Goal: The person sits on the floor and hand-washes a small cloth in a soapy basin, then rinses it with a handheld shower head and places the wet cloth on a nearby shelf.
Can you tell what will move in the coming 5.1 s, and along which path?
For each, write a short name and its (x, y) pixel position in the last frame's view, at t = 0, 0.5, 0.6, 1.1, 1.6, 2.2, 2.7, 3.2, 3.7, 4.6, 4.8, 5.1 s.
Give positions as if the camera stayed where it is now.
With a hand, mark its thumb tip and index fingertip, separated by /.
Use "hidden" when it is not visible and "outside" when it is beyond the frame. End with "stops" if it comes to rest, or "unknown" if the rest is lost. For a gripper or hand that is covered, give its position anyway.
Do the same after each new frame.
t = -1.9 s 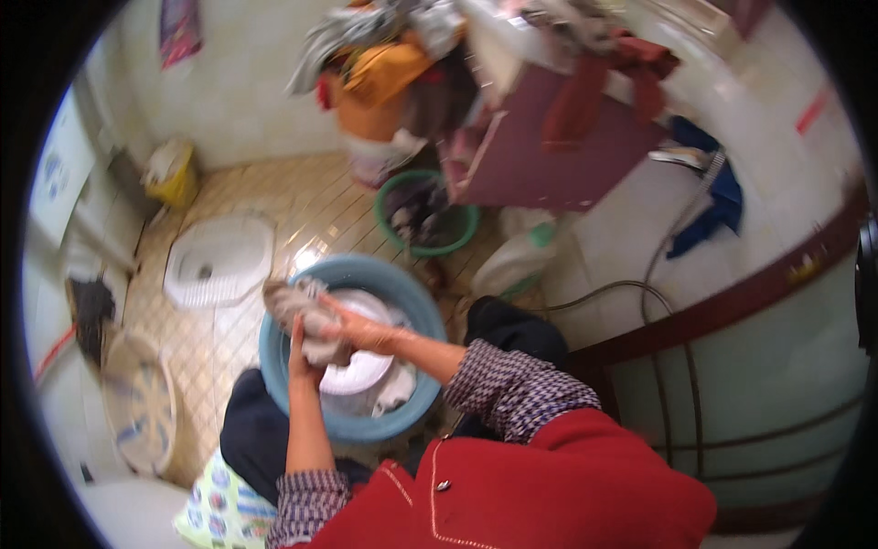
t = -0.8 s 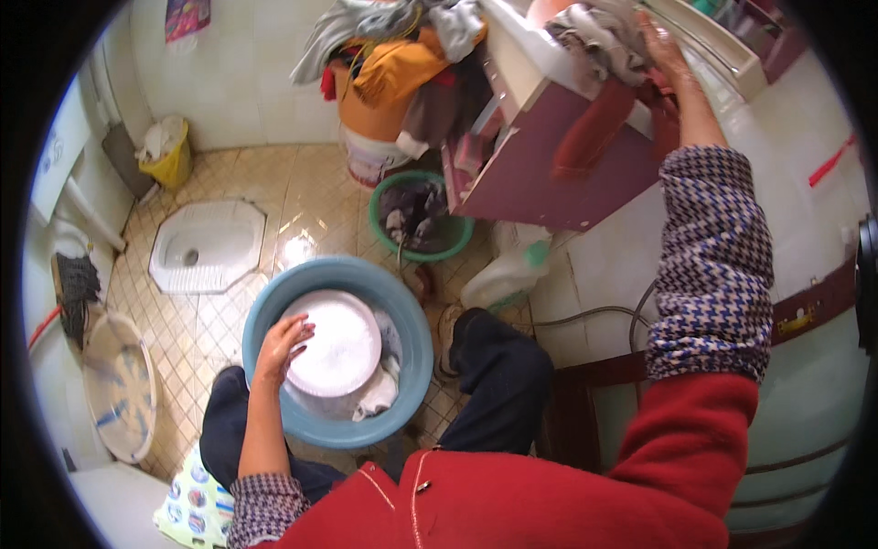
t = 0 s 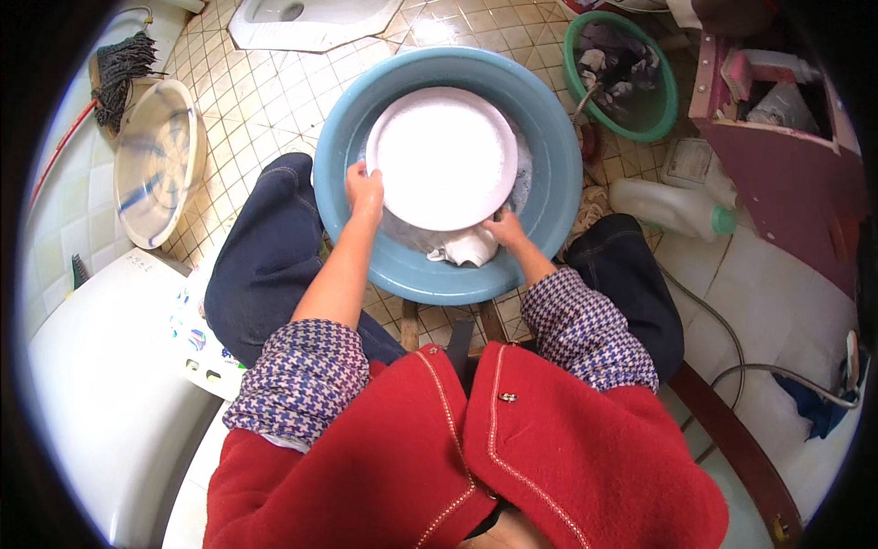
small pink plastic basin: (442, 158) (441, 162) (442, 162) (501, 131) (593, 158) (548, 145) (534, 119) (431, 160) (434, 180) (458, 158) stops
black handheld shower head: hidden hidden hidden hidden hidden hidden hidden (604, 83) (612, 80) (517, 2) (492, 9) (399, 14)
left hand: (382, 170)/(368, 165) (402, 209)/(398, 205) (402, 212)/(399, 205) (440, 192)/(436, 178) (519, 185)/(527, 176) (459, 146)/(469, 137) (453, 160)/(451, 152) (382, 208)/(380, 196) (384, 211)/(376, 201) outside outside (441, 18)/outside
right hand: (481, 220)/(492, 207) (488, 198)/(490, 192) (490, 201)/(492, 191) (561, 195)/(564, 172) (670, 232)/(670, 203) (656, 247)/(675, 200) (593, 202)/(601, 181) (594, 128)/(595, 129) (596, 82)/(601, 86) (519, 100)/(526, 88) (527, 74)/(491, 98) (412, 95)/(408, 56)

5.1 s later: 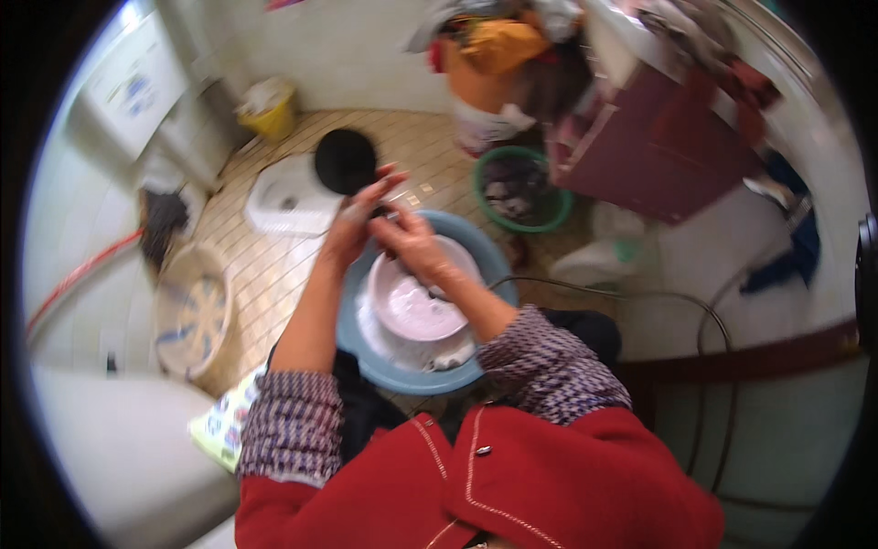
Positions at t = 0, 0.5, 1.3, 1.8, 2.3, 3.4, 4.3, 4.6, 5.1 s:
black handheld shower head: (364, 189) (346, 210) (363, 211) (367, 215) (380, 220) (401, 208) (356, 245) (333, 243) (381, 216)
left hand: (378, 188)/(390, 172) (331, 183)/(359, 188) (347, 185)/(377, 195) (352, 185)/(381, 196) (369, 190)/(396, 205) (328, 190)/(382, 176) (343, 238)/(362, 252) (318, 224)/(348, 242) (365, 197)/(395, 221)
right hand: (375, 222)/(371, 209) (557, 193)/(566, 173) (759, 186)/(755, 188) (759, 186)/(755, 190) (760, 186)/(756, 190) (417, 263)/(426, 264) (370, 273)/(378, 277) (382, 228)/(371, 240) (397, 202)/(387, 218)

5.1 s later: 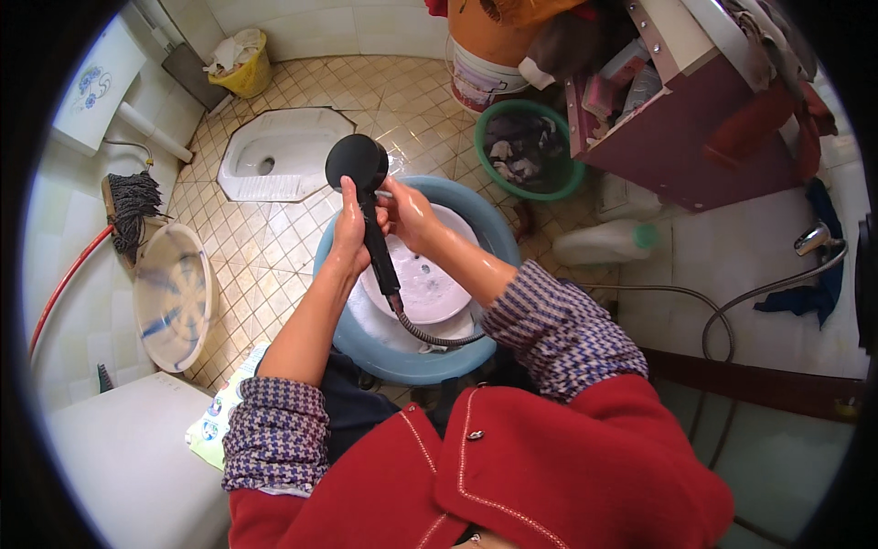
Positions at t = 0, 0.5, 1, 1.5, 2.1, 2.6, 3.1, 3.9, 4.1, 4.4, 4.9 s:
black handheld shower head: (366, 203) (482, 145) (516, 139) (449, 165) (447, 167) (450, 167) (458, 164) (475, 160) (473, 157) (482, 157) (520, 156)
left hand: (346, 178)/(384, 205) (444, 148)/(466, 158) (436, 157)/(453, 163) (456, 151)/(454, 169) (454, 150)/(454, 168) (455, 150)/(456, 170) (457, 148)/(461, 168) (470, 151)/(488, 178) (441, 144)/(481, 162) (438, 123)/(468, 131) (484, 126)/(497, 134)
right hand: (386, 181)/(374, 200) (464, 195)/(472, 199) (490, 185)/(502, 191) (759, 229)/(764, 233) (789, 232)/(784, 234) (791, 228)/(785, 228) (766, 217)/(758, 214) (450, 233)/(460, 221) (454, 231)/(463, 227) (461, 233)/(469, 232) (487, 220)/(491, 224)

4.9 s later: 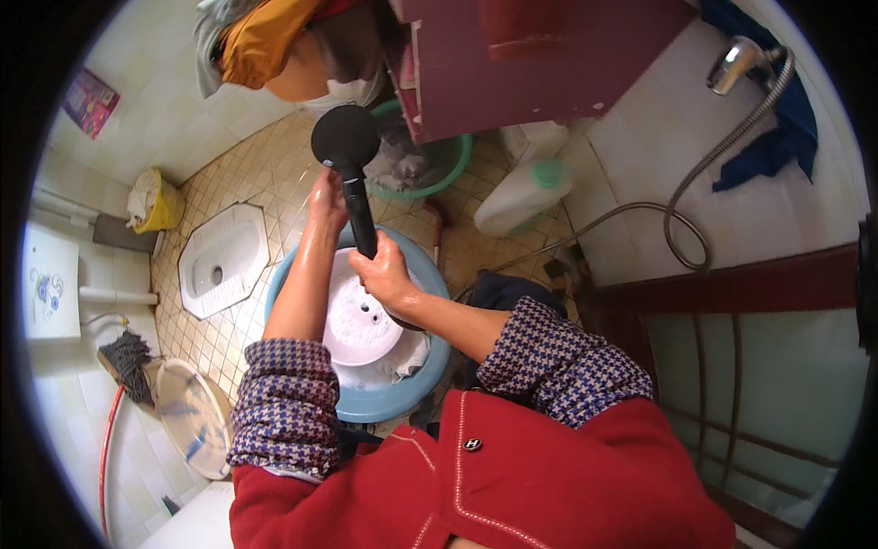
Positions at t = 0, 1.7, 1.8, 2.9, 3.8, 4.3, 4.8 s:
small pink plastic basin: (358, 309) (358, 309) (358, 309) (358, 309) (358, 309) (357, 302) (352, 292)
black handheld shower head: (353, 176) (373, 160) (374, 159) (378, 163) (380, 160) (399, 172) (327, 267)
left hand: (326, 163)/(342, 161) (398, 174)/(391, 174) (399, 173)/(392, 173) (338, 126)/(361, 118) (325, 170)/(347, 172) (352, 350)/(355, 354) (345, 341)/(342, 338)
right hand: (352, 253)/(361, 252) (379, 251)/(378, 250) (377, 247)/(379, 247) (371, 242)/(382, 240) (376, 237)/(390, 237) (393, 254)/(403, 256) (379, 334)/(385, 328)

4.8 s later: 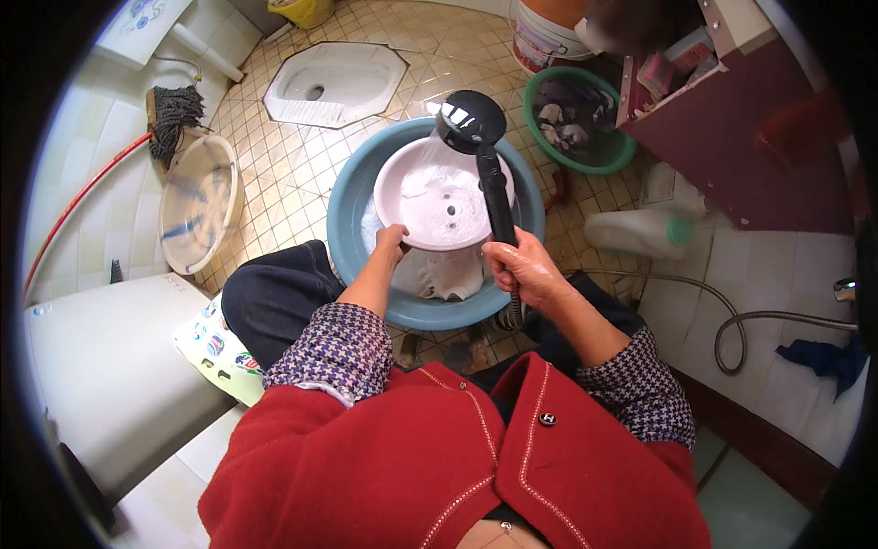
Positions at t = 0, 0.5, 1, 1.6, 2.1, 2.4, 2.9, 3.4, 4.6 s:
small pink plastic basin: (443, 194) (451, 135) (480, 77) (487, 61) (437, 98) (445, 139) (383, 97) (430, 201) (444, 205)
black handheld shower head: (486, 158) (482, 132) (554, 103) (603, 99) (523, 118) (483, 119) (546, 114) (490, 180) (384, 190)
left hand: (405, 230)/(402, 225) (406, 178)/(404, 175) (435, 75)/(427, 60) (433, 45)/(430, 28) (375, 124)/(372, 109) (384, 133)/(383, 108) (329, 136)/(319, 114) (395, 228)/(384, 216) (374, 175)/(398, 203)
right hand: (487, 251)/(492, 249) (487, 235)/(494, 230) (523, 197)/(533, 197) (557, 182)/(564, 188) (516, 216)/(522, 211) (495, 215)/(499, 210) (532, 207)/(539, 207) (481, 253)/(489, 254) unknown

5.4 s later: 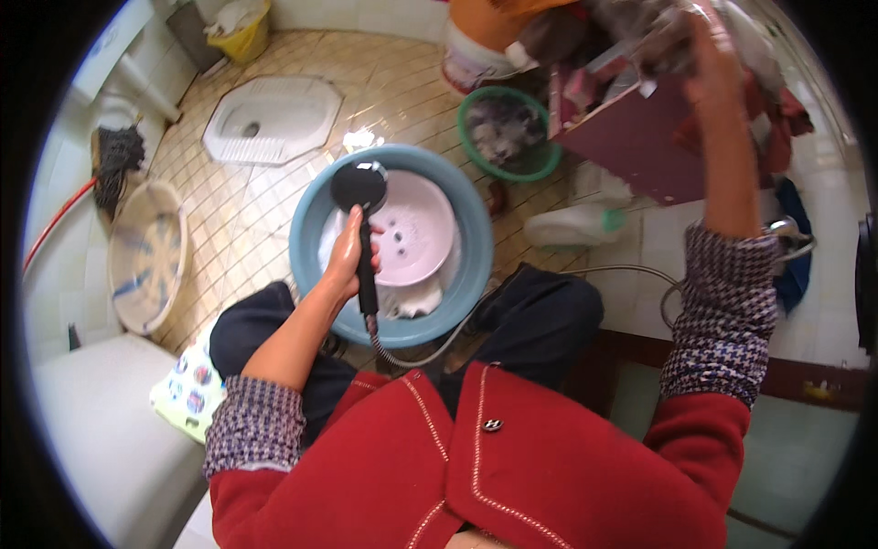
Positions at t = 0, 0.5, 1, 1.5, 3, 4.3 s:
black handheld shower head: (364, 224) (365, 224) (370, 222) (366, 224) (364, 228) (463, 187)
small grey-beige cloth: (648, 34) (411, 225) stops
pale beige bra: hidden (767, 48) (753, 40) (587, 109) (396, 218) hidden
taupe padded bra: hidden hidden hidden hidden (713, 40) (390, 218)
left hand: (354, 209)/(377, 232) (353, 209)/(378, 234) (357, 207)/(382, 233) (357, 208)/(384, 233) (354, 212)/(382, 235) (402, 209)/(404, 187)
right hand: (680, 12)/(668, 11) (584, 39)/(606, 4) (753, 36)/(770, 41) (609, 125)/(612, 95) (760, 55)/(770, 53) (463, 225)/(475, 230)

